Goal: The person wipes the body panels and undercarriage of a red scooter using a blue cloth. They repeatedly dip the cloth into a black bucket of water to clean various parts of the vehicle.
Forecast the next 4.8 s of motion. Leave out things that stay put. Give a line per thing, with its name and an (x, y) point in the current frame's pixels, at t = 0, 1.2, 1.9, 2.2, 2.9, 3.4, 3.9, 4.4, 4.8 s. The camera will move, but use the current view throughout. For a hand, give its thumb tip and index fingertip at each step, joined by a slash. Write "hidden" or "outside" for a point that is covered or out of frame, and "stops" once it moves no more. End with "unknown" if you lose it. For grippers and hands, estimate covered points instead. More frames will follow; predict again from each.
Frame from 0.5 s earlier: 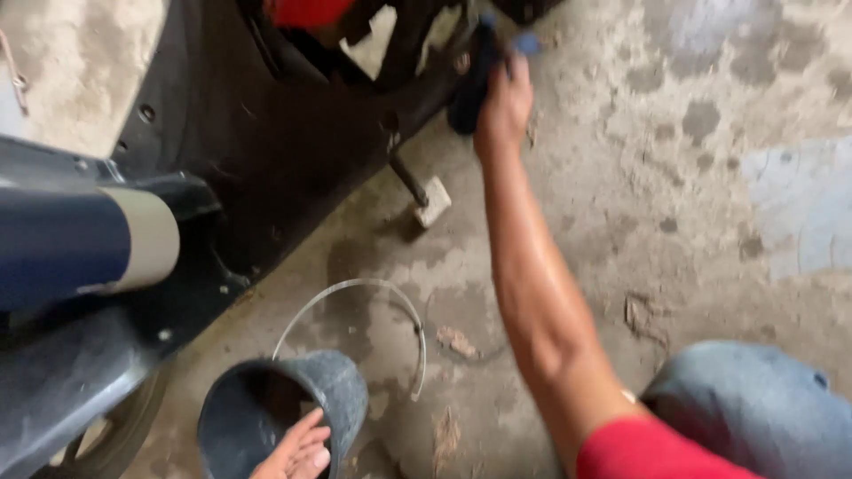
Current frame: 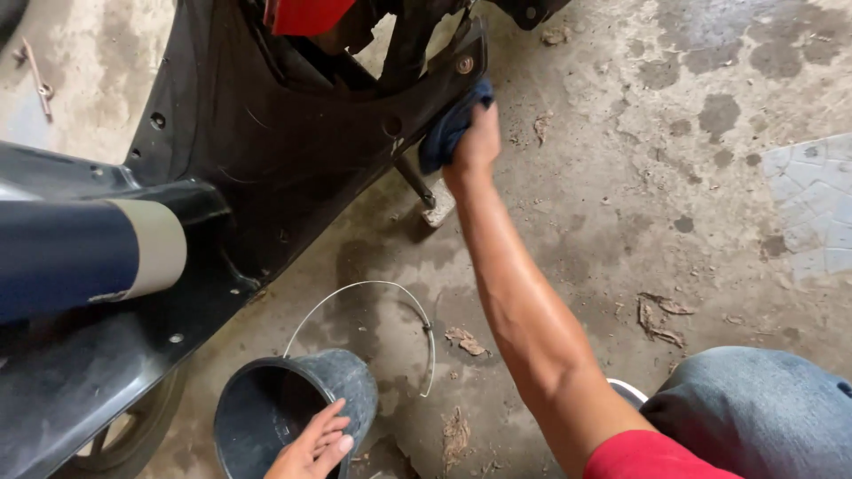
blue cloth: (453, 125) (379, 199) (376, 240) (374, 204) (330, 250) (338, 239) (346, 232) (325, 251) (321, 251)
left hand: (346, 437)/(340, 401) outside/(325, 442) outside/(322, 447) outside/(313, 459) outside/(299, 473) outside/(307, 465) outside/(305, 478) outside/(308, 471) outside/(313, 464)
right hand: (480, 93)/(474, 87) (386, 191)/(370, 177) (387, 217)/(385, 203) (375, 185)/(371, 172) (345, 201)/(331, 188) (334, 218)/(338, 209) (346, 225)/(349, 206) (344, 246)/(350, 218) (332, 249)/(340, 234)

